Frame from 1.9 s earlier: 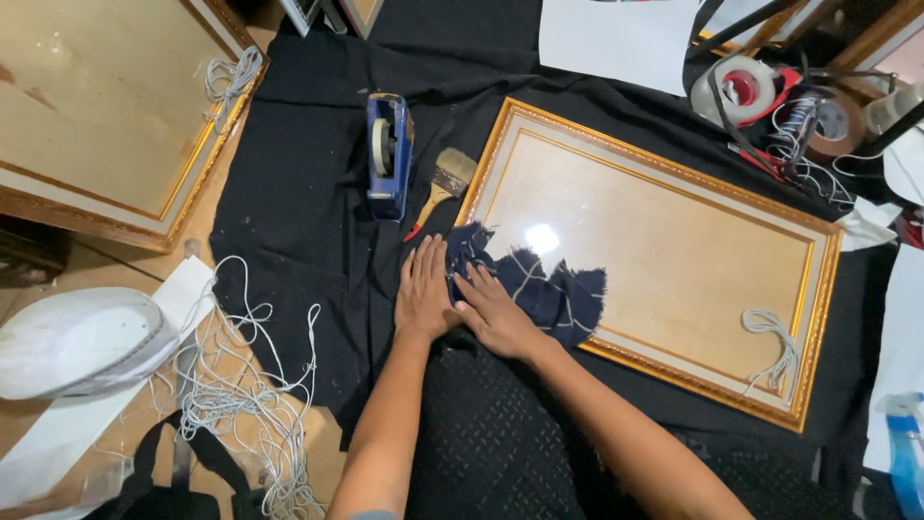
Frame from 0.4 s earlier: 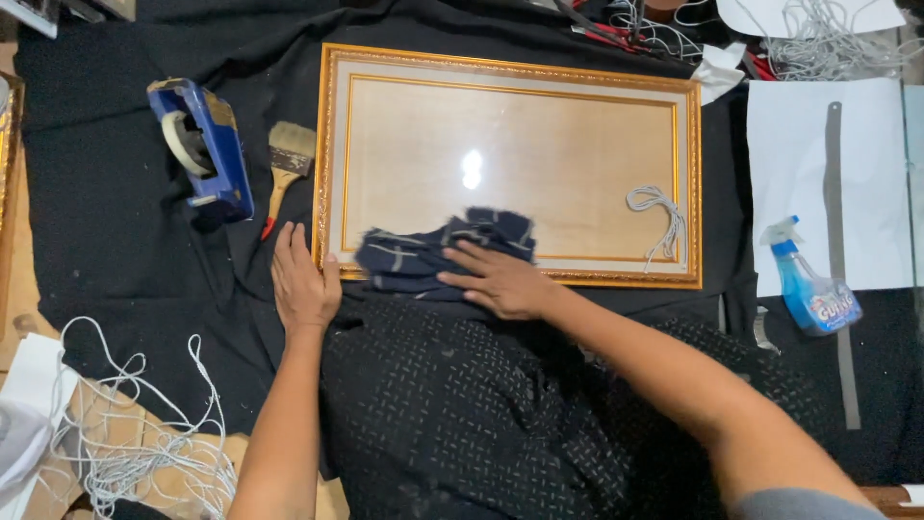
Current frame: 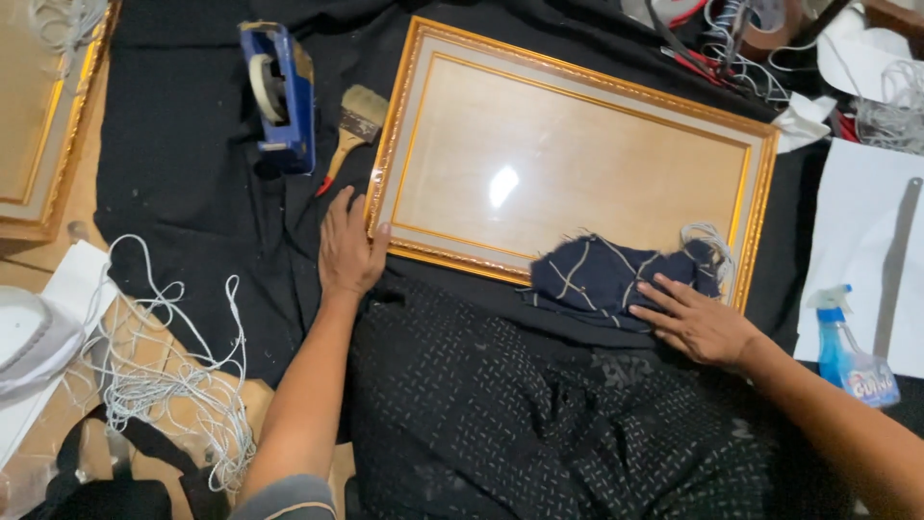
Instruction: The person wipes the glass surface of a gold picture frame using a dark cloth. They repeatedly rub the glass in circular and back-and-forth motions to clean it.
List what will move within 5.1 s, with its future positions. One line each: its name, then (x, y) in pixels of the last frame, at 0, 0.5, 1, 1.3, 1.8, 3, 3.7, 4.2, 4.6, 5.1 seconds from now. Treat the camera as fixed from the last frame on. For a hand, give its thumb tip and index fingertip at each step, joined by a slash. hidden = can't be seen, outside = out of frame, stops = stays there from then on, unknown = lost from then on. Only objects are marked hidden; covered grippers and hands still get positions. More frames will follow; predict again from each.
dark navy checked cloth: (621, 286) (474, 235) (489, 250) (616, 287) (600, 254) (692, 255) (463, 195) (581, 204) (703, 225) (533, 159)
right hand: (653, 333)/(629, 310) (433, 272)/(406, 253) (526, 292)/(500, 273) (698, 340)/(656, 318) (538, 277)/(532, 240) (677, 257)/(697, 228) (389, 166)/(412, 132) (560, 206)/(573, 168) (702, 225)/(727, 209) (468, 120)/(504, 92)

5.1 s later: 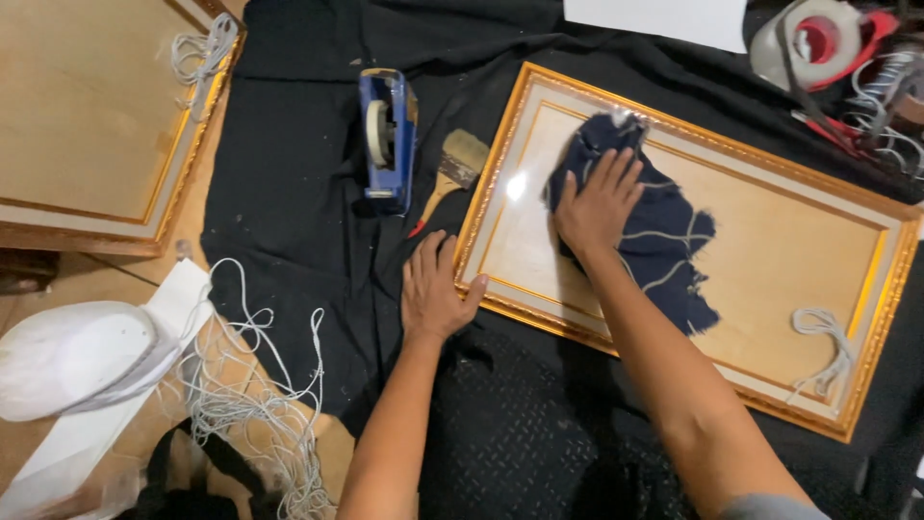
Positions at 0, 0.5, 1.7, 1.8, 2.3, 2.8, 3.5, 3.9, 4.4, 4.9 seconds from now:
dark navy checked cloth: (635, 224) (576, 188) (591, 158) (585, 148) (789, 212) (833, 310) (788, 362) (631, 294) (541, 242) (767, 350)
left hand: (486, 279)/(453, 241) (486, 281)/(455, 242) (480, 277)/(450, 241) (482, 279)/(451, 242) (475, 280)/(445, 243) (479, 278)/(448, 241) (471, 278)/(446, 244) (471, 274)/(449, 240) (480, 278)/(444, 243) (469, 267)/(447, 238)
right hand: (570, 176)/(612, 152) (545, 195)/(560, 150) (510, 112)/(545, 81) (500, 107)/(528, 69) (776, 195)/(796, 173) (813, 339)/(851, 310) (718, 384)/(724, 339) (549, 324)/(549, 278) (463, 296)/(457, 251) (727, 403)/(756, 339)

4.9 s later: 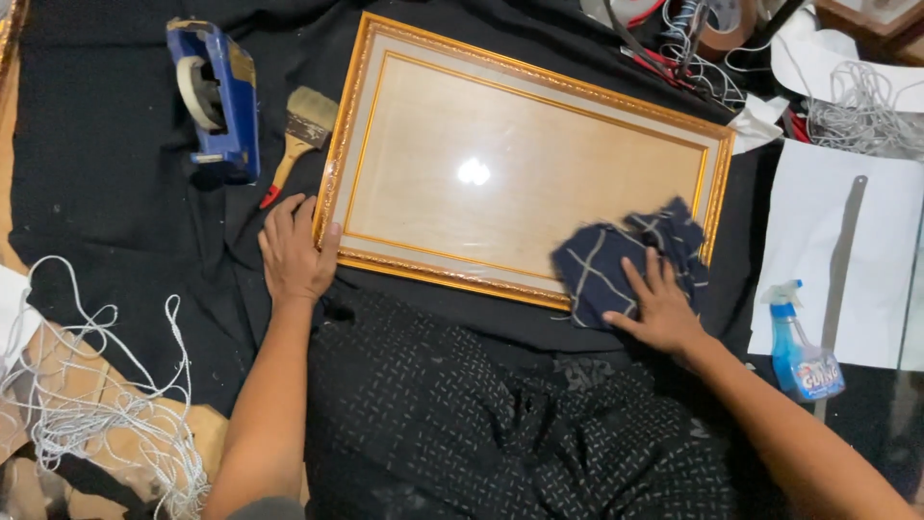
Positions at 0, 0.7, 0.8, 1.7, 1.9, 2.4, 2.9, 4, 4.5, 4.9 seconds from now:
dark navy checked cloth: (632, 267) (529, 244) (479, 226) (660, 284) (666, 278) (498, 207) (440, 186) (502, 176) (429, 97) (612, 145)
right hand: (607, 321)/(624, 260) (446, 281)/(456, 223) (390, 272)/(399, 211) (627, 307)/(643, 267) (646, 263)/(663, 234) (409, 214)/(428, 170) (390, 191)/(400, 145) (411, 150)/(446, 118) (393, 78)/(397, 34) (606, 123)/(624, 89)

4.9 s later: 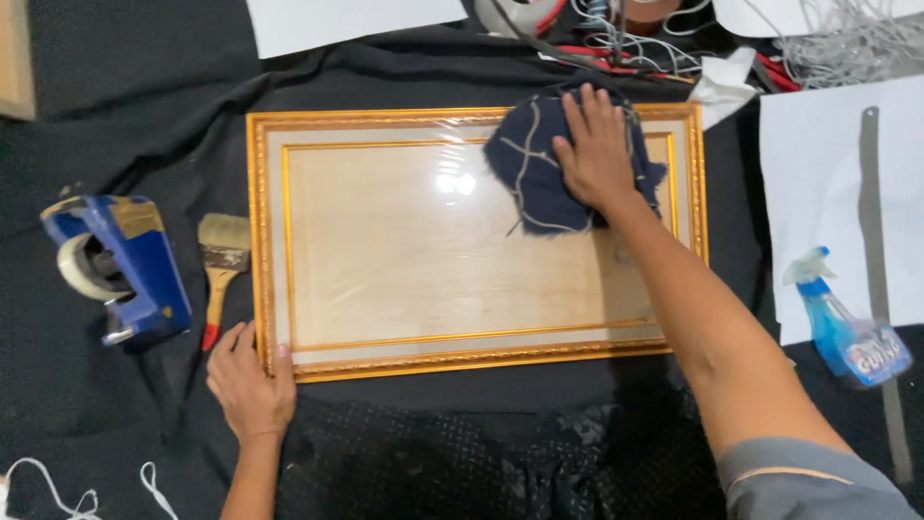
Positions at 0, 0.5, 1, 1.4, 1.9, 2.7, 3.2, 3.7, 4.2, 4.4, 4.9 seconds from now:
dark navy checked cloth: (570, 159) (653, 243) (650, 297) (695, 283) (673, 173) (671, 238) (658, 230) (658, 139) (651, 279) (643, 323) (621, 221)
left hand: (281, 346)/(251, 325) (275, 343)/(249, 322) (549, 376)/(538, 330) (665, 355)/(702, 362) (687, 178)/(681, 138) (666, 316)/(667, 272) (636, 274)/(642, 229) (661, 131)/(662, 93) (651, 348)/(655, 296) (651, 399)/(643, 340) (629, 227)/(602, 177)
right hand: (556, 138)/(567, 96) (619, 245)/(637, 206) (592, 327)/(587, 297) (617, 271)/(605, 244) (681, 213)/(669, 202) (656, 197)/(660, 190) (697, 213)/(688, 207) (705, 196)/(692, 187) (723, 196)/(709, 191) (736, 211)/(722, 202) (745, 200)/(725, 189)

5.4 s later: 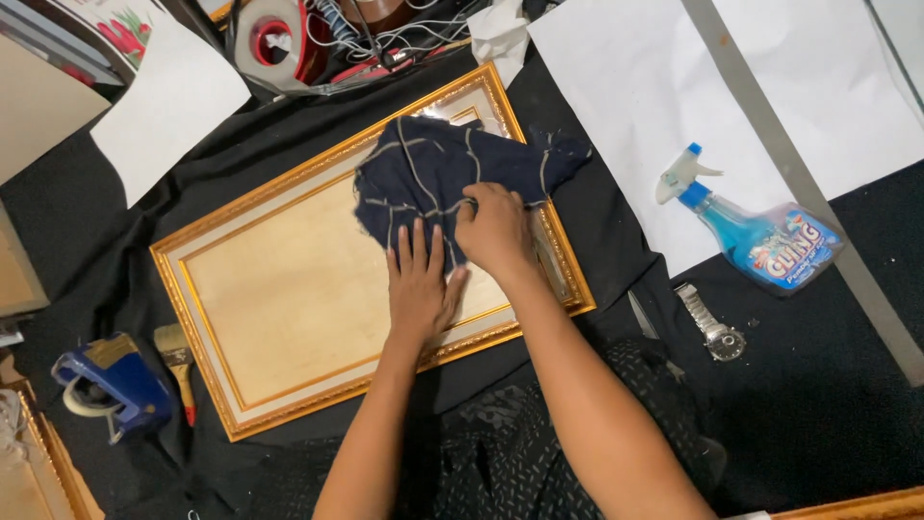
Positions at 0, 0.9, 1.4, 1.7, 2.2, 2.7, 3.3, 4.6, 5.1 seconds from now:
dark navy checked cloth: (448, 181) (432, 213) (405, 179) (426, 274) (437, 295) (386, 191) (414, 296) (367, 283) (375, 330)
left hand: (466, 270)/(438, 228) (433, 224)/(401, 184) (426, 216)/(386, 174) (469, 337)/(442, 296) (454, 333)/(427, 297) (381, 177)/(331, 154) (445, 364)/(414, 321) (394, 355)/(368, 305) (285, 424)/(220, 397)
right hand: (464, 204)/(465, 192) (469, 197)/(474, 186) (460, 195)/(466, 187) (458, 226)/(467, 210) (446, 248)/(458, 224) (434, 242)/(448, 217) (451, 257)/(463, 230) (453, 244)/(469, 217) (413, 324)/(423, 284)

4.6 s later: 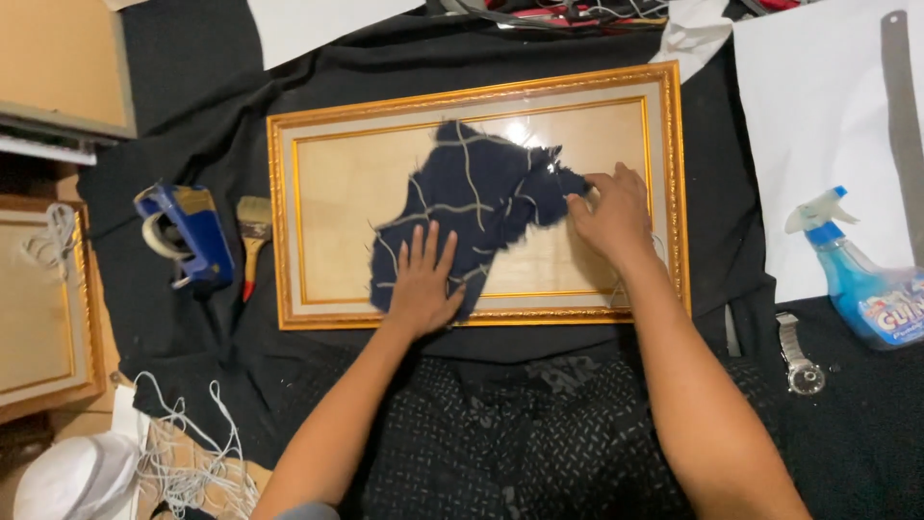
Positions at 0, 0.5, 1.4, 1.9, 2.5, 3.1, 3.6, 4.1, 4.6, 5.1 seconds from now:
dark navy checked cloth: (462, 214) (467, 256) (483, 128) (461, 231) (438, 158) (422, 177) (428, 273) (375, 143) (384, 204) (549, 260)
left hand: (463, 290)/(456, 235) (340, 320)/(281, 275) (339, 326)/(285, 288) (338, 330)/(284, 296) (342, 330)/(292, 297) (337, 328)/(288, 293) (339, 329)/(289, 292) (327, 323)/(291, 285) (335, 325)/(287, 289) (340, 324)/(291, 288)
right hand: (569, 200)/(587, 182) (514, 259)/(531, 227) (437, 113)/(474, 70) (429, 284)/(444, 240) (390, 169)/(413, 121) (384, 233)/(394, 187) (385, 315)/(396, 269) (321, 130)/(342, 84) (352, 261)/(348, 217) (536, 304)/(538, 252)

